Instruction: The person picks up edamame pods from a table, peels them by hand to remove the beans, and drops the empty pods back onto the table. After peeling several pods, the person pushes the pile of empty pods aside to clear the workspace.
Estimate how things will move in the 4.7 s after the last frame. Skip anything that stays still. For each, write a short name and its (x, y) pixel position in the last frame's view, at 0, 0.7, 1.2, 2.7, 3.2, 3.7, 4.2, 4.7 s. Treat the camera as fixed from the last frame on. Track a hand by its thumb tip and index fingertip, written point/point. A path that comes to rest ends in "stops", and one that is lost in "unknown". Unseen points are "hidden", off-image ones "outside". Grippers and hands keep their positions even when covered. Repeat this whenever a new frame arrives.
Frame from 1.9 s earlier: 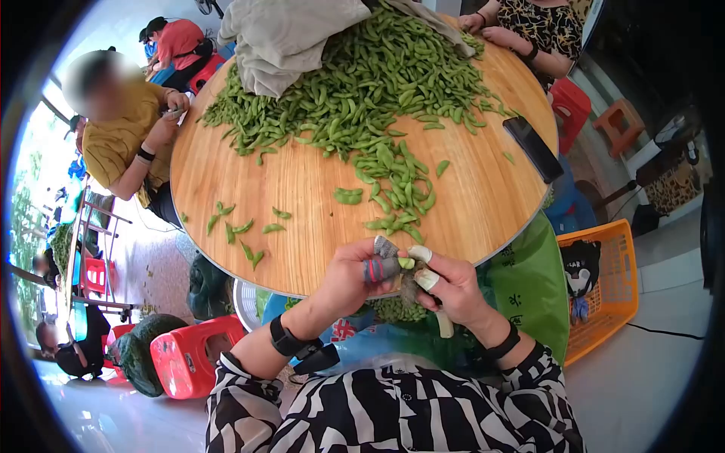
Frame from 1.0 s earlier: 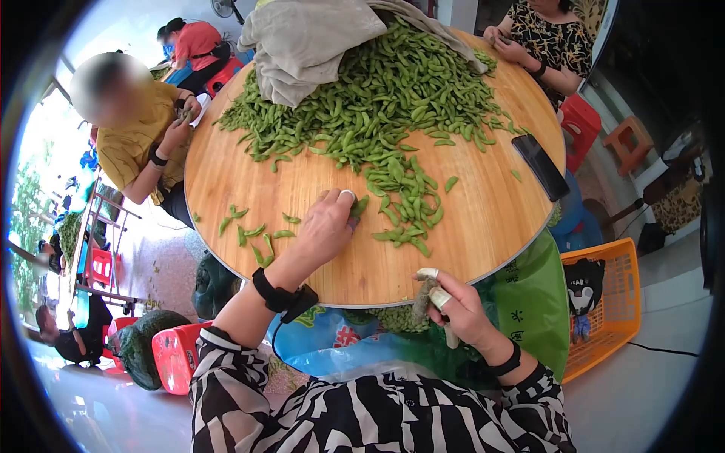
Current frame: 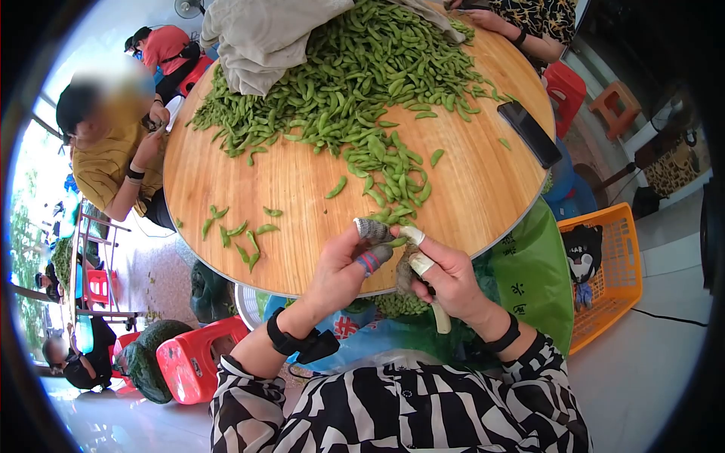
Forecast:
small knife with cream handle: (438, 309) (445, 324) (437, 322) (447, 312) (440, 313) (439, 312) (445, 321) (444, 317)
green edamame pod: (398, 241) (400, 257) (398, 247) (264, 220) stops
green edamame pod: (336, 187) (336, 187) (336, 187) (354, 190) (402, 237) (404, 237) (398, 249) (406, 243)
left hand: (382, 253)/(391, 231) (378, 275)/(387, 253) (388, 258)/(391, 255) (348, 201)/(341, 196) (388, 248)/(397, 232) (389, 247)/(396, 231) (388, 257)/(396, 238) (383, 246)/(396, 244)
right hand: (417, 260)/(396, 231) (418, 263)/(394, 246) (414, 266)/(392, 248) (427, 269)/(405, 259) (428, 253)/(399, 230) (422, 254)/(399, 233) (426, 253)/(401, 238) (424, 255)/(401, 241)

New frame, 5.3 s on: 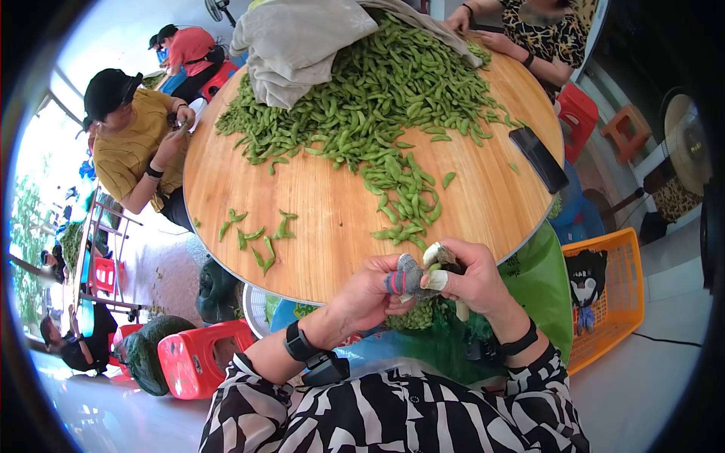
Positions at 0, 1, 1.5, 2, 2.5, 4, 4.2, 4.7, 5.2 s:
small knife with cream handle: (461, 306) (442, 298) (460, 324) (447, 315) (436, 318) (451, 305) (443, 285) (451, 314) (440, 294)
green edamame pod: (428, 272) (406, 307) (310, 257) stops
green edamame pod: hidden (390, 233) (398, 234) (422, 250) (404, 258) (420, 284) (419, 283) (414, 291) (409, 289)
left hand: (412, 274)/(420, 274) (397, 315)/(390, 310) (385, 240)/(397, 227) (412, 262)/(415, 246) (395, 265)/(400, 251) (407, 278)/(416, 286) (412, 272)/(421, 278) (406, 294)/(407, 309) (395, 294)/(394, 305)
right hand: (424, 280)/(428, 267) (430, 304)/(425, 294) (449, 274)/(426, 266) (439, 265)/(418, 240) (420, 275)/(402, 248) (418, 295)/(417, 281) (416, 297)/(418, 282) (425, 295)/(420, 288) (419, 299)/(421, 284)

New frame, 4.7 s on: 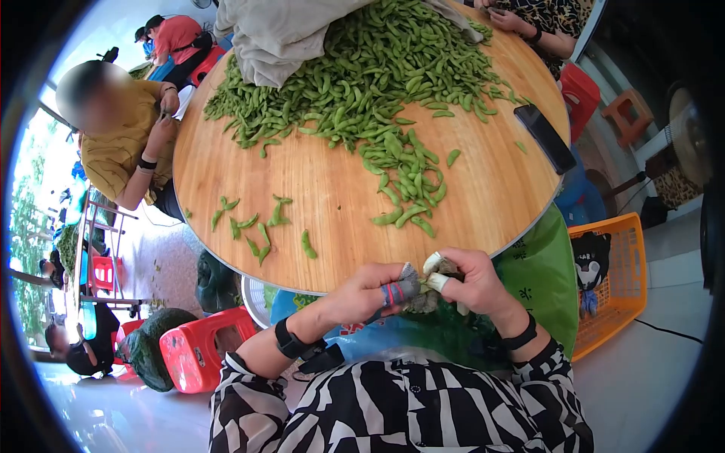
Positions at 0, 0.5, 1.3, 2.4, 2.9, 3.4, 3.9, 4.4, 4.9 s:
small knife with cream handle: (460, 304) (448, 282) (444, 291) (461, 317) (455, 316) (453, 319) (454, 321) (458, 323) (454, 330)
green edamame pod: (421, 281) (416, 278) (401, 276) (281, 209) stops
green edamame pod: (387, 217) (387, 217) (387, 217) (381, 197) (414, 239) (422, 236) (420, 247) (422, 258) (417, 255)
left hand: (413, 283)/(413, 298) (401, 283)/(399, 294) (383, 298)/(389, 287) (371, 223)/(370, 207) (391, 256)/(402, 236) (404, 254)/(413, 238) (401, 258)/(412, 238) (402, 258)/(413, 249) (399, 272)/(408, 248)
right hand: (433, 283)/(427, 276) (426, 288)/(428, 272) (433, 299)/(427, 287) (445, 262)/(422, 244) (442, 256)/(418, 238) (447, 257)/(422, 232) (443, 264)/(416, 240) (443, 268)/(415, 251) (439, 266)/(409, 248)

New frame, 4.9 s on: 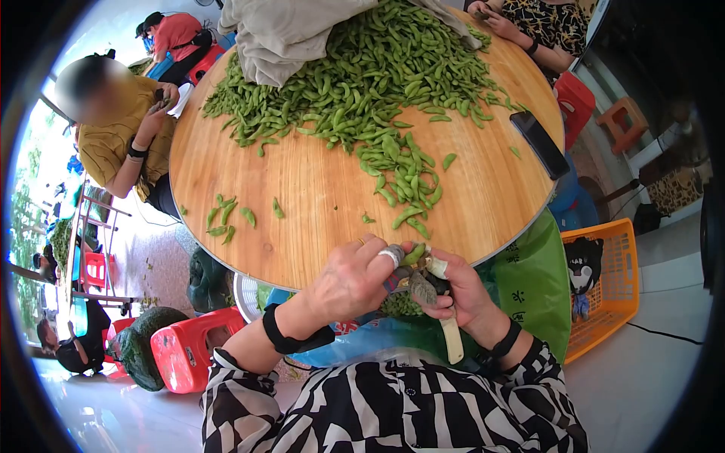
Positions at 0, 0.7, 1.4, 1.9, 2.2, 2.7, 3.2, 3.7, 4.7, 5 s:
small knife with cream handle: (450, 330) (447, 313) (451, 293) (454, 280) (449, 297) (466, 320) (464, 320) (452, 312) (455, 321) (456, 326)
green edamame pod: (413, 255) (417, 250) (421, 277) (398, 274) hidden hidden hidden hidden hidden hidden
green edamame pod: hidden hidden hidden hidden hidden (390, 196) (392, 196) (425, 242) (414, 254) (422, 253)
left hand: (395, 272)/(405, 247) (400, 255)/(406, 258) (405, 281)/(415, 282) (376, 280)/(393, 276) (344, 234)/(358, 211) (263, 221)/(268, 208) (380, 202)/(388, 190) (411, 244)/(416, 236) (406, 263)/(414, 242) (406, 268)/(419, 247)
right hand: (434, 266)/(405, 248) (432, 262)/(416, 244) (424, 287)/(430, 256) (447, 279)/(445, 267) (434, 305)/(422, 290) (452, 291)/(434, 275) (455, 274)/(433, 255) (442, 259)/(424, 227) (439, 262)/(415, 241) (441, 263)/(415, 243)

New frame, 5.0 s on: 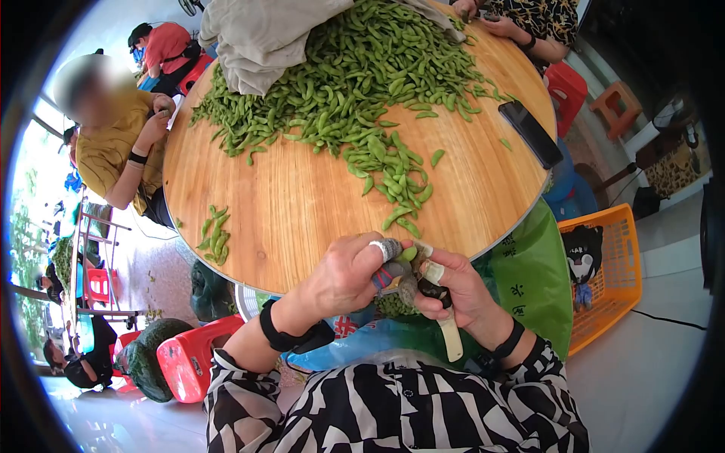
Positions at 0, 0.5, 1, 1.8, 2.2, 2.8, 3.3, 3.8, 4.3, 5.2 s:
small knife with cream handle: (449, 326) (439, 322) (440, 310) (439, 270) (439, 268) (458, 318) (450, 313) (435, 317) (440, 326) (439, 310)
green edamame pod: (409, 254) (413, 237) (410, 238) (419, 260) (417, 262) (255, 223) stops
green edamame pod: (395, 215) (395, 215) (395, 215) (395, 215) (395, 215) (398, 214) (414, 236) (404, 240) (407, 250) (412, 244)
left hand: (394, 270)/(406, 249) (396, 254)/(405, 232) (391, 240)/(399, 249) (406, 259)/(414, 264) (404, 260)/(411, 265) (384, 227)/(383, 212) (392, 249)/(404, 247) (388, 252)/(400, 232) (391, 264)/(404, 244) (394, 243)/(393, 258)
right hand: (429, 263)/(403, 244) (430, 259)/(407, 231) (430, 261)/(409, 232) (415, 277)/(418, 253) (417, 277)/(417, 255) (438, 281)/(424, 272) (436, 257)/(413, 232) (425, 256)/(398, 237) (427, 262)/(400, 247) (417, 261)/(412, 244)

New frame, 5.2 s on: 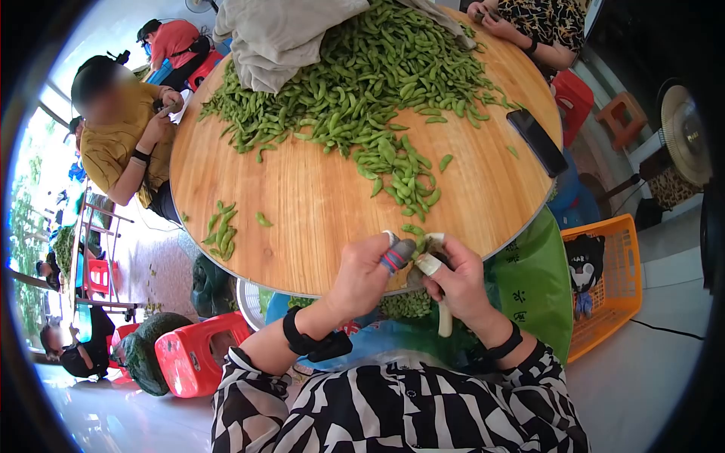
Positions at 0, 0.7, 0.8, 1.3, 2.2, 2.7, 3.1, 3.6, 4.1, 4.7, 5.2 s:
small knife with cream handle: (444, 311) (445, 273) (447, 276) (467, 320) (466, 317) (463, 327) (451, 332) (452, 330) (453, 292) (469, 317) (454, 322)
green edamame pod: (420, 246) (423, 271) (429, 278) (432, 296) (430, 280) (411, 263) (419, 269) (418, 269) (430, 288) (276, 205) (276, 205)
green edamame pod: (412, 229) (412, 229) (412, 229) (412, 229) (412, 229) (412, 229) (412, 229) (412, 229) (412, 229) (409, 227) (427, 257)
left hand: (402, 244)/(401, 259) (421, 284)/(413, 286) (431, 298)/(421, 299) (427, 304)/(423, 297) (419, 296)/(424, 265) (404, 273)/(411, 259) (410, 277)/(414, 267) (407, 274)/(413, 262) (420, 289)/(421, 282) (417, 246)/(416, 239) (418, 268)/(416, 245)
right hand: (425, 262)/(419, 246) (432, 281)/(429, 267) (433, 284)/(428, 272) (446, 299)/(443, 289) (449, 279)/(447, 271) (444, 278)/(430, 268) (436, 288)/(416, 258) (429, 285)/(413, 259) (433, 295)/(424, 270) (458, 283)/(445, 263) (447, 270)/(423, 246)

